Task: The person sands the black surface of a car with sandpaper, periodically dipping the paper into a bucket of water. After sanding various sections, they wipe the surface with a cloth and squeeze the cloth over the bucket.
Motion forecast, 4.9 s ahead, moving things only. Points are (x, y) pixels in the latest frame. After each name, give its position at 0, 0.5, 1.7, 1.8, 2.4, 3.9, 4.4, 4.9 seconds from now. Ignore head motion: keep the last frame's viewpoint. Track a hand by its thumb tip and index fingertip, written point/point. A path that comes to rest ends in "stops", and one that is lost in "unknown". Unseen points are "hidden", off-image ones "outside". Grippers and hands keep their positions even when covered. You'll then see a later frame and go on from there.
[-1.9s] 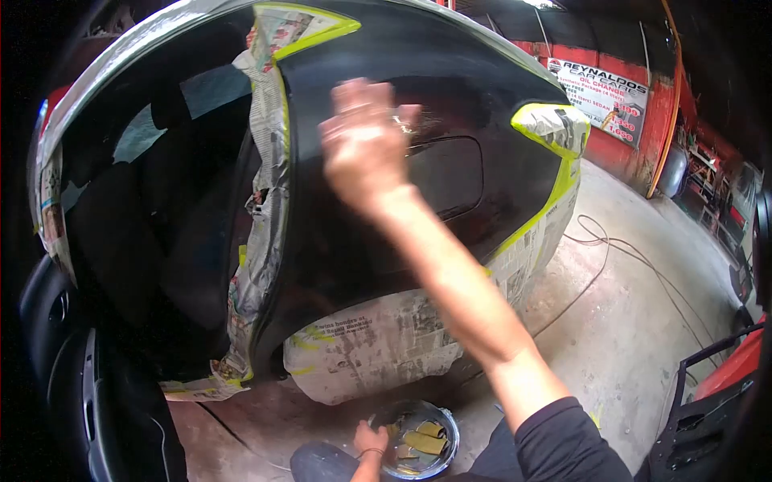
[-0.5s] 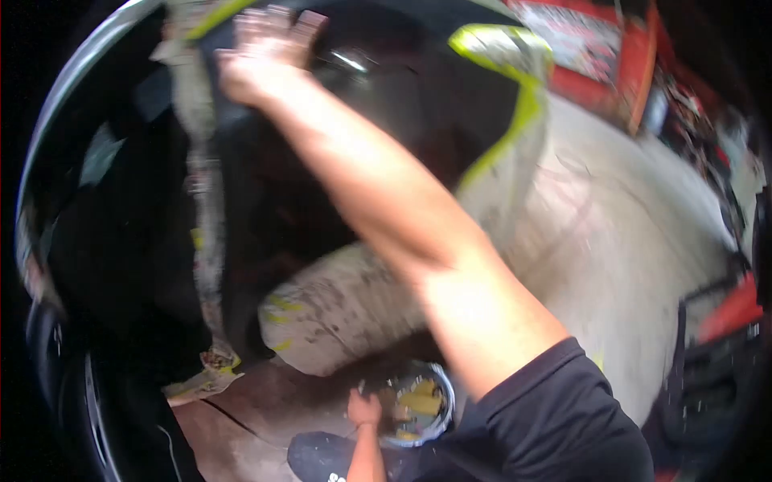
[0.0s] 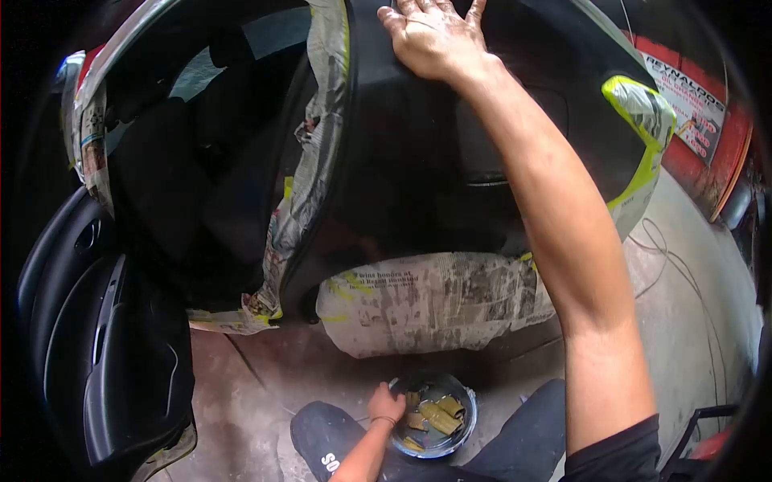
grey sandpaper piece: hidden hidden (574, 76) (545, 76) (441, 47) outside (375, 12) (387, 24)
right hand: (391, 19)/outside (343, 32)/outside (540, 83)/(553, 53) (502, 89)/(525, 56) (412, 81)/(422, 36) (464, 2)/outside (361, 42)/(360, 5) (336, 15)/outside

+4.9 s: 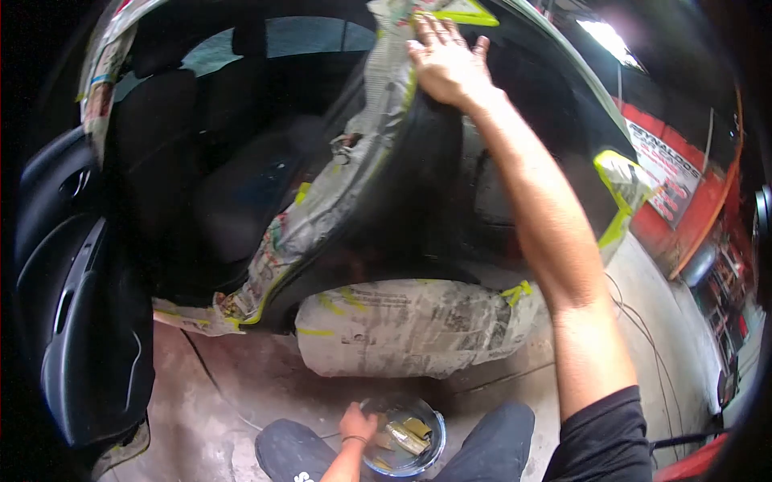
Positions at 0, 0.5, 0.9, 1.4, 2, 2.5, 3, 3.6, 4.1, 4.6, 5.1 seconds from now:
grey sandpaper piece: (457, 75) (463, 88) (462, 130) (483, 123) (594, 151) (583, 167) (546, 129) (567, 186) (539, 185) (497, 222) (514, 257)
right hand: (414, 49)/(423, 22) (460, 111)/(469, 77) (427, 159)/(442, 117) (470, 156)/(477, 115) (573, 153)/(586, 131) (561, 171)/(579, 151) (520, 140)/(537, 111) (544, 194)/(563, 168) (508, 203)/(527, 169) (474, 240)/(500, 208) (494, 265)/(522, 242)

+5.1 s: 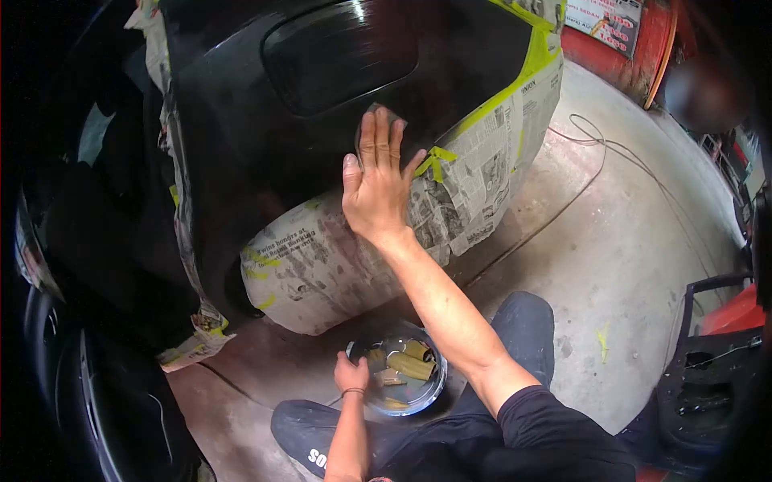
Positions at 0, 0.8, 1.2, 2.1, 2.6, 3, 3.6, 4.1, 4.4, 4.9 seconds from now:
grey sandpaper piece: (380, 128) (441, 82) (469, 89) (403, 349) (400, 356) (399, 354) (400, 353) (398, 359) (395, 353) (382, 348)
left hand: (362, 358)/(348, 357) (372, 339)/(359, 339) (376, 345)/(359, 346) (327, 467)/(319, 467) outside outside outside outside outside (322, 444)/(326, 431)
right hand: (358, 149)/(382, 106) (418, 94)/(439, 66) (447, 87)/(472, 73) (411, 351)/(401, 340) (410, 361)/(403, 352) (410, 361)/(404, 353) (409, 359)/(406, 353) (405, 358)/(403, 354) (404, 353)/(399, 345) (401, 366)/(405, 357)

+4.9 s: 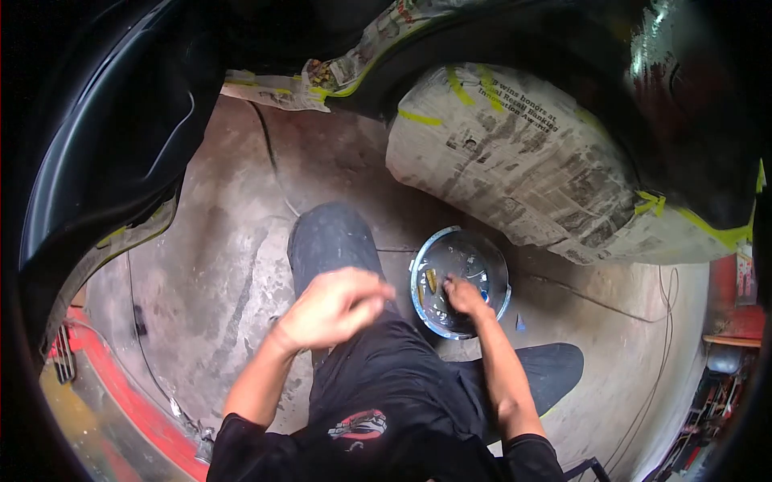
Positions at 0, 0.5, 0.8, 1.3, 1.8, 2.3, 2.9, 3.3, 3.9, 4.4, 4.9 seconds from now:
grey sandpaper piece: (475, 259) (486, 245) (479, 257) (497, 273) hidden hidden hidden hidden hidden hidden hidden
blue plastic bucket: (460, 283) (460, 283) (458, 289) (473, 287) (524, 301) (539, 305) stops
left hand: (383, 308)/(395, 295) (487, 228)/(500, 231) (486, 245)/(487, 242) (508, 256)/(490, 246) unknown
right hand: (449, 281)/(454, 277) (549, 253)/(506, 248) (502, 274)/(522, 266) (515, 297)/(509, 289) (552, 313)/(552, 308) (566, 284)/(568, 274) (555, 294)/(563, 276) stops

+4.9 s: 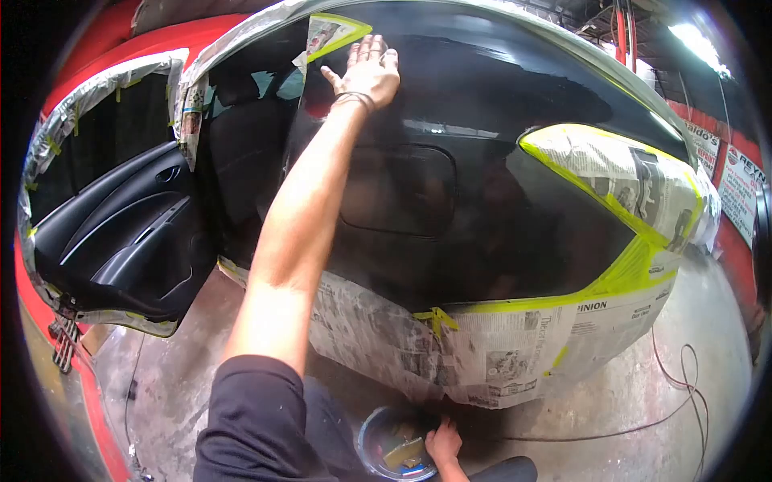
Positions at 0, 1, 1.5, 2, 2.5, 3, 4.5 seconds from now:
grey sandpaper piece: hidden (350, 67) hidden hidden hidden (309, 130) (309, 137)
left hand: (401, 52)/(382, 35) (362, 65)/(338, 53) (330, 68)/(309, 58) (449, 45)/(426, 32) (389, 90)/(369, 66) (326, 139)/(318, 108) (332, 144)/(308, 123)

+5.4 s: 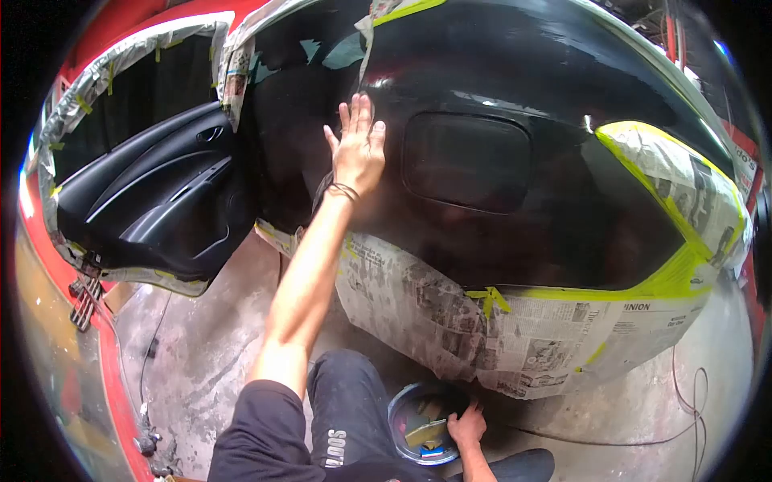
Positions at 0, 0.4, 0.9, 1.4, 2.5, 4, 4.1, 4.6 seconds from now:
grey sandpaper piece: (361, 112) (410, 105) (491, 102) (583, 111) (535, 54) (434, 377) (451, 296) (411, 69)
left hand: (385, 122)/(367, 94) (404, 132)/(391, 96) (522, 137)/(529, 94) (567, 131)/(594, 113) (541, 72)/(536, 41) (410, 352)/(414, 361) (408, 356)/(413, 364) (396, 360)/(400, 361)
right hand: (454, 414)/(474, 401) (454, 417)/(475, 400) (455, 417)/(474, 403) (454, 417)/(475, 401) (454, 417)/(472, 401) (446, 372)/(454, 374) (444, 287)/(475, 289) (405, 91)/(416, 58)

